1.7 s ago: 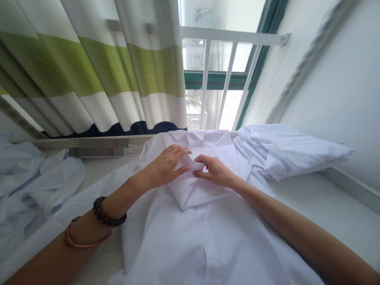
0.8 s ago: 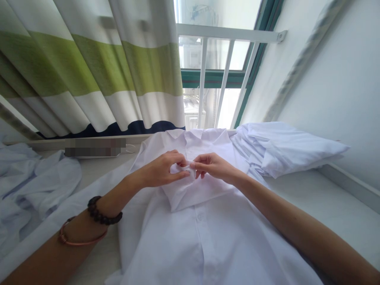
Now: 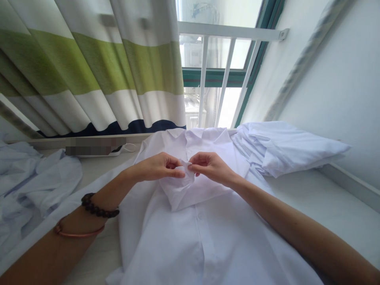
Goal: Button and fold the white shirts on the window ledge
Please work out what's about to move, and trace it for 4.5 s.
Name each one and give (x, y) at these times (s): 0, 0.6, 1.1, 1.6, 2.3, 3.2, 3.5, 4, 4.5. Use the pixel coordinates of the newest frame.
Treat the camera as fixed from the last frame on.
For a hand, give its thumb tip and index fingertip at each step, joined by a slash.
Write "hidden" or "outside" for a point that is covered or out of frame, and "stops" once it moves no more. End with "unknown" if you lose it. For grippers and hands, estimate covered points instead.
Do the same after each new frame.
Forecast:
left hand: (186, 176)/(181, 179) (187, 171)/(186, 170) (186, 171)/(185, 173) (187, 166)/(185, 164) (186, 165)/(180, 169) (187, 167)/(184, 171) (190, 170)/(193, 169) (186, 171)/(191, 172) (185, 170)/(188, 172)
right hand: (186, 168)/(190, 168) (185, 170)/(192, 168) (187, 166)/(191, 166) (192, 156)/(191, 160) (193, 168)/(191, 167) (195, 171)/(196, 168) (193, 172)/(200, 164) stops

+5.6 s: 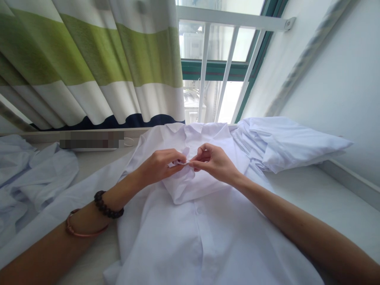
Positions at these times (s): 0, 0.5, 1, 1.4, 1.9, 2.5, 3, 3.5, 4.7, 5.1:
left hand: (185, 166)/(185, 163) (182, 159)/(184, 159) (183, 157)/(183, 157) (182, 160)/(183, 158) (181, 162)/(189, 162) (190, 161)/(185, 164) (188, 163)/(185, 172) (171, 161)/(179, 140) (162, 172)/(165, 162) (146, 166)/(146, 168)
right hand: (188, 164)/(199, 159) (186, 160)/(188, 162) (187, 159)/(190, 165) (190, 162)/(188, 166) (185, 159)/(187, 164) (191, 155)/(195, 162) (189, 159)/(195, 168) (197, 156)/(196, 150) (188, 166)/(194, 174) (202, 170)/(199, 161)

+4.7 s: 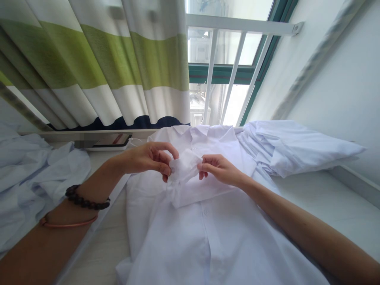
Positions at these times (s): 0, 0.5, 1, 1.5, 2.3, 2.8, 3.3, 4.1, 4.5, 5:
white long-sleeved button-up shirt: (205, 200) (205, 201) (206, 201) (205, 201) (195, 198) (179, 202) (180, 203) (182, 204) (185, 203) (186, 203)
left hand: (172, 173)/(174, 163) (156, 166)/(155, 168) (140, 186)/(159, 160) (156, 174)/(165, 161) (210, 158)/(202, 146) (188, 169)/(186, 155) unknown
right hand: (196, 167)/(201, 175) (209, 171)/(205, 163) (217, 162)/(216, 151) (218, 160)/(218, 150) (255, 164)/(245, 159) (245, 163)/(243, 165) (243, 162)/(235, 158) (237, 160)/(226, 158) (240, 157)/(227, 154) (211, 141)/(209, 142)

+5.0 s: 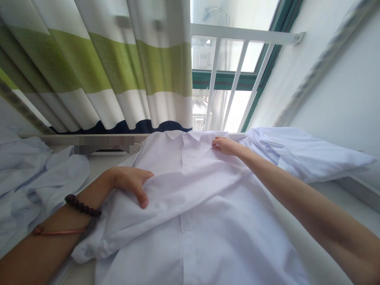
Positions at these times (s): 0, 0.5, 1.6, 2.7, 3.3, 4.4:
white long-sleeved button-up shirt: (187, 213) (187, 214) (193, 219) (194, 220) (193, 211) (193, 211)
left hand: (141, 212)/(157, 201) (126, 207)/(139, 195) (137, 186)/(134, 182) (122, 204)/(123, 202) (177, 180)/(180, 168) (191, 186)/(194, 171)
right hand: (214, 147)/(212, 148) (205, 154)/(204, 146) (112, 259)/(116, 247) outside/(80, 280) (194, 159)/(193, 151) (219, 148)/(226, 143)

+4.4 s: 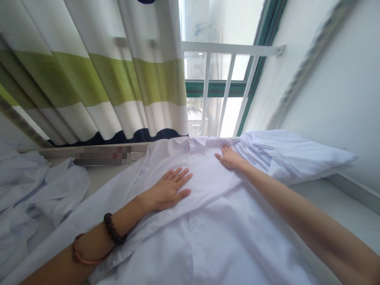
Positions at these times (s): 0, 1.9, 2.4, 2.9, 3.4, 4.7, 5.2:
white long-sleeved button-up shirt: (195, 214) (191, 220) (192, 217) (193, 219) (197, 219) (203, 218) (203, 220)
left hand: (190, 193)/(192, 177) (87, 95)/(100, 81) (183, 144)/(186, 130) (143, 176)/(142, 172) (132, 192)/(129, 187) (132, 191)/(129, 192) (119, 192)/(122, 187)
right hand: (215, 154)/(222, 148) (175, 212)/(165, 192) (187, 172)/(189, 147) (242, 148)/(217, 134) unknown

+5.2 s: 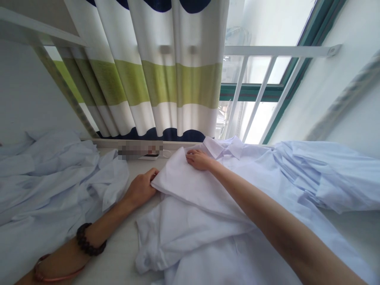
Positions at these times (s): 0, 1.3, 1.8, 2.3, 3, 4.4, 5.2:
left hand: (157, 183)/(159, 179) (159, 184)/(168, 178) (163, 183)/(168, 179) (161, 184)/(166, 178) (160, 181)/(162, 177) (161, 188)/(180, 180) (206, 182)/(207, 174)
right hand: (188, 159)/(185, 157) (201, 159)/(201, 157) (261, 193)/(265, 191) (305, 210)/(308, 205) (183, 153)/(188, 151) (237, 187)/(233, 177) (287, 180)/(278, 186)

